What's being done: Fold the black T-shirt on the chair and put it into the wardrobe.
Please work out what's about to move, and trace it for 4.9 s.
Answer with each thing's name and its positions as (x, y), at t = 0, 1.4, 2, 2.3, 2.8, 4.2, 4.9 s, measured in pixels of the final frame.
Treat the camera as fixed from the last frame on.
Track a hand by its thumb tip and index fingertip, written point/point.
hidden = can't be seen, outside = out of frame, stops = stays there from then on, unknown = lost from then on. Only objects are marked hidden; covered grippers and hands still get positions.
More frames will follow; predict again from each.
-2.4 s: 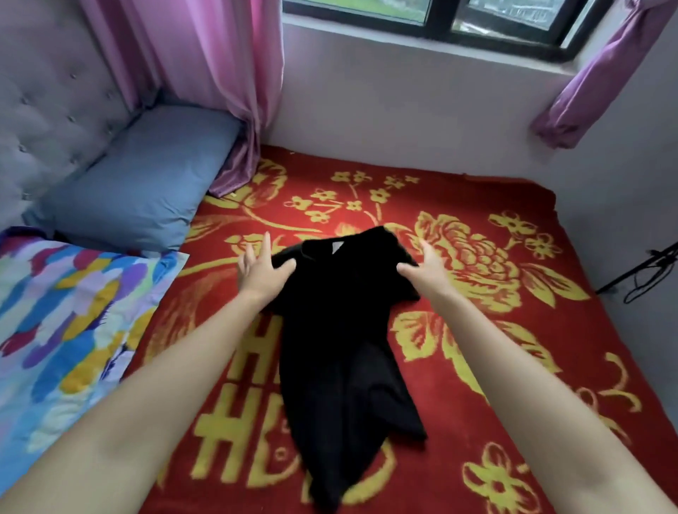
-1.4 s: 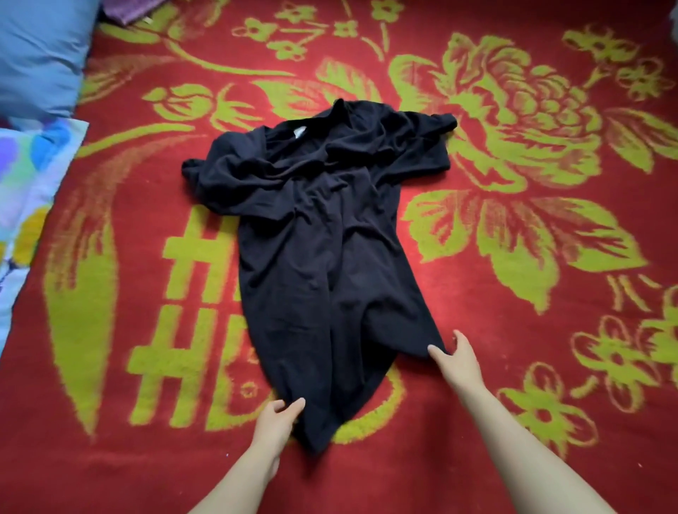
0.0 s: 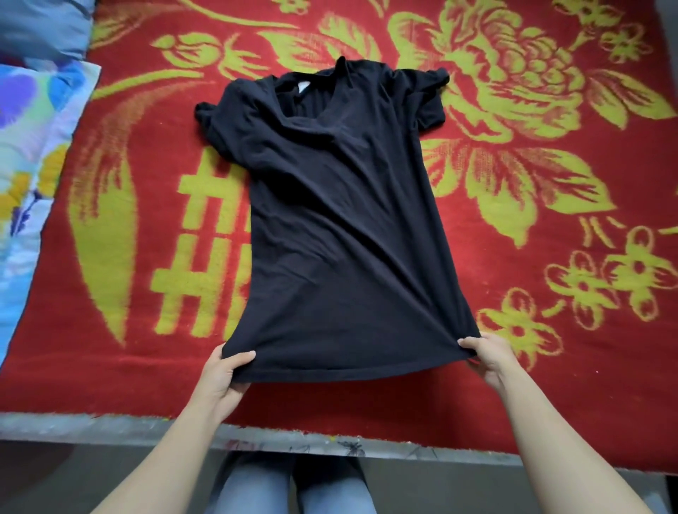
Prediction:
black T-shirt: (341, 223) (344, 271) (342, 260) (345, 261) (359, 283) (363, 251) (347, 258)
left hand: (256, 356)/(253, 336) (218, 417)/(221, 419) (243, 399)/(247, 391) (242, 409)/(238, 400) (259, 435)/(248, 421) (228, 182)/(227, 192) (164, 237)/(162, 231)
right hand: (459, 345)/(458, 333) (472, 417)/(474, 421) (436, 372)/(468, 362) (476, 377)/(474, 379) (460, 379)/(482, 363) (324, 175)/(328, 172) (207, 278)/(205, 251)

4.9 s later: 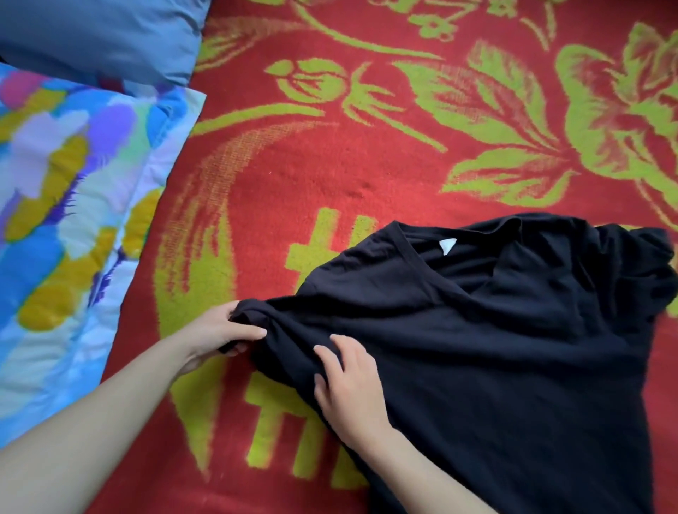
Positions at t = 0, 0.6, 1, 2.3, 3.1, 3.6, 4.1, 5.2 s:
black T-shirt: (498, 387) (496, 411) (496, 420) (467, 363) (473, 373) (451, 353) (466, 341) (489, 351)
left hand: (269, 336)/(264, 322) (265, 377)/(259, 375) (242, 410)/(225, 378) (342, 244)/(321, 227) (394, 270)/(383, 240) (380, 226)/(372, 218) (360, 176)/(360, 174) (386, 272)/(374, 234)
right hand: (318, 399)/(318, 361) (307, 375)/(317, 337) (340, 365)/(345, 327) (647, 274)/(675, 287) outside (527, 241)/(520, 207) (558, 191)/(573, 184) (643, 304)/(677, 300)

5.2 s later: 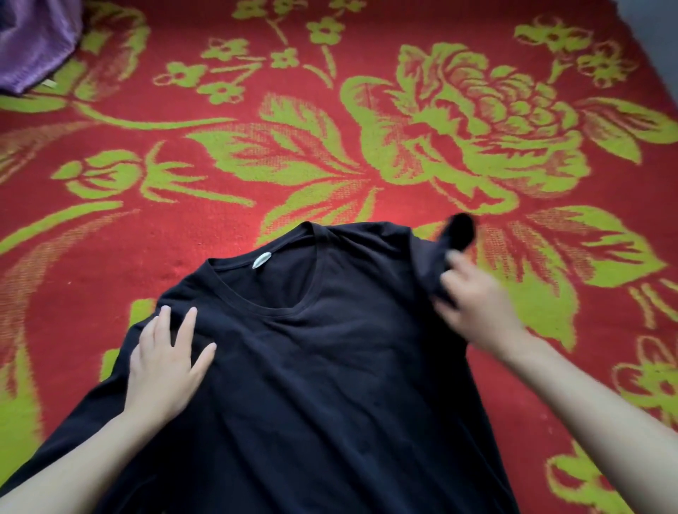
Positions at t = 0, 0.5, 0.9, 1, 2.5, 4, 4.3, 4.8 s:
black T-shirt: (307, 403) (314, 414) (329, 413) (330, 411) (336, 434) (327, 386) (325, 373) (322, 380)
left hand: (206, 350)/(186, 313) (274, 342)/(269, 310) (333, 313)/(334, 318) (321, 301)/(321, 313) (40, 475)/(27, 475) (173, 312)/(156, 288) (185, 297)/(166, 287) (186, 299)/(177, 302)
right hand: (433, 303)/(448, 295) (406, 394)/(406, 337) (434, 371)/(412, 356) (436, 357)/(419, 354) outside (344, 239)/(344, 218) (333, 251)/(339, 217) (337, 252)/(335, 249)

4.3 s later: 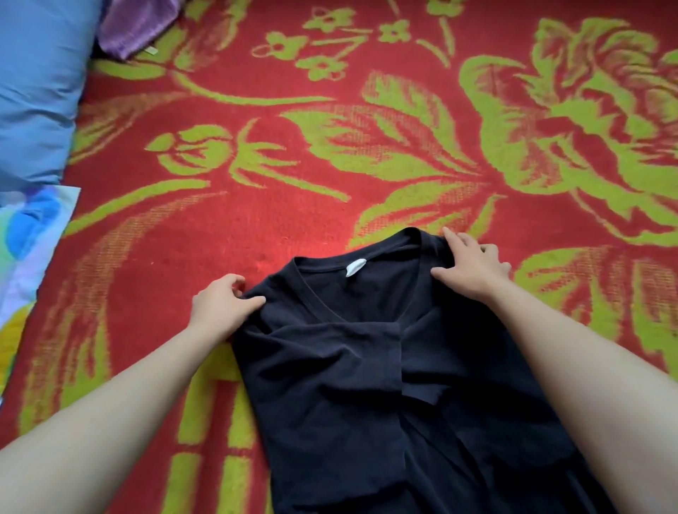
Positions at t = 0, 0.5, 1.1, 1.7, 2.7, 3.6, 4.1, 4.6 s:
black T-shirt: (413, 413) (412, 423) outside outside outside outside outside outside
left hand: (263, 295)/(244, 280) (264, 297)/(255, 300) outside (279, 434)/(276, 405) outside outside (299, 498)/(309, 434) outside
right hand: (435, 265)/(444, 224) (440, 268)/(437, 263) (620, 510)/(600, 479) (499, 368)/(482, 338) outside outside outside outside

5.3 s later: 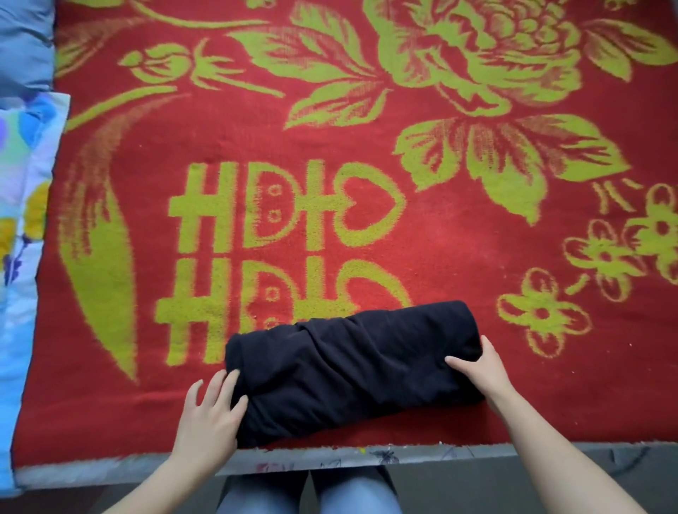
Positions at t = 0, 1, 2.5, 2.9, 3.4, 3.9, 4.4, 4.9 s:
black T-shirt: (355, 369) (308, 381) (283, 375) (284, 373) (281, 371) (287, 384) (286, 370) (261, 378)
left hand: (219, 437)/(231, 411) (212, 397)/(219, 394) (236, 463)/(260, 416) (210, 458)/(267, 408) (212, 451)/(265, 402) (212, 438)/(265, 399) (249, 440)/(267, 377) (234, 447)/(233, 393)
right hand: (446, 363)/(467, 345) (369, 362)/(377, 355) (360, 408)/(350, 384) (351, 378)/(351, 377) (352, 381)/(353, 382) (325, 450)/(333, 441) (331, 438)/(308, 396) (299, 390)/(266, 364)

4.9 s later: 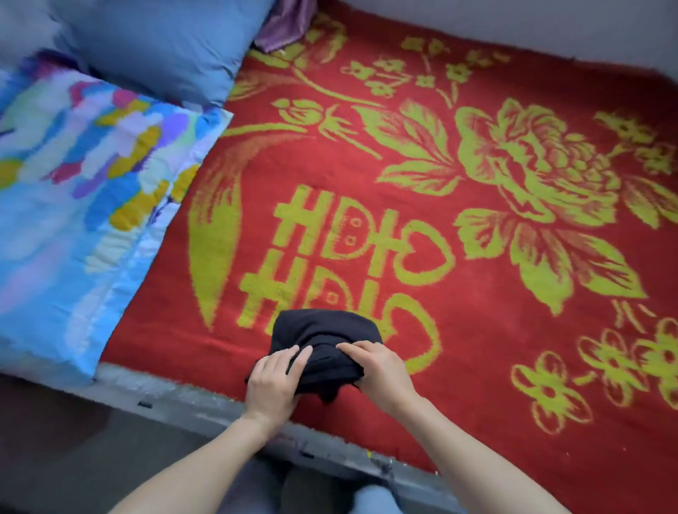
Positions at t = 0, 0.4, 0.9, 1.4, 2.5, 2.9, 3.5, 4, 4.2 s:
black T-shirt: (323, 348) (150, 421) outside outside outside outside stops
left hand: (288, 393)/(308, 347) outside unknown
right hand: (353, 363)/(333, 336) (182, 462)/(105, 468) unknown

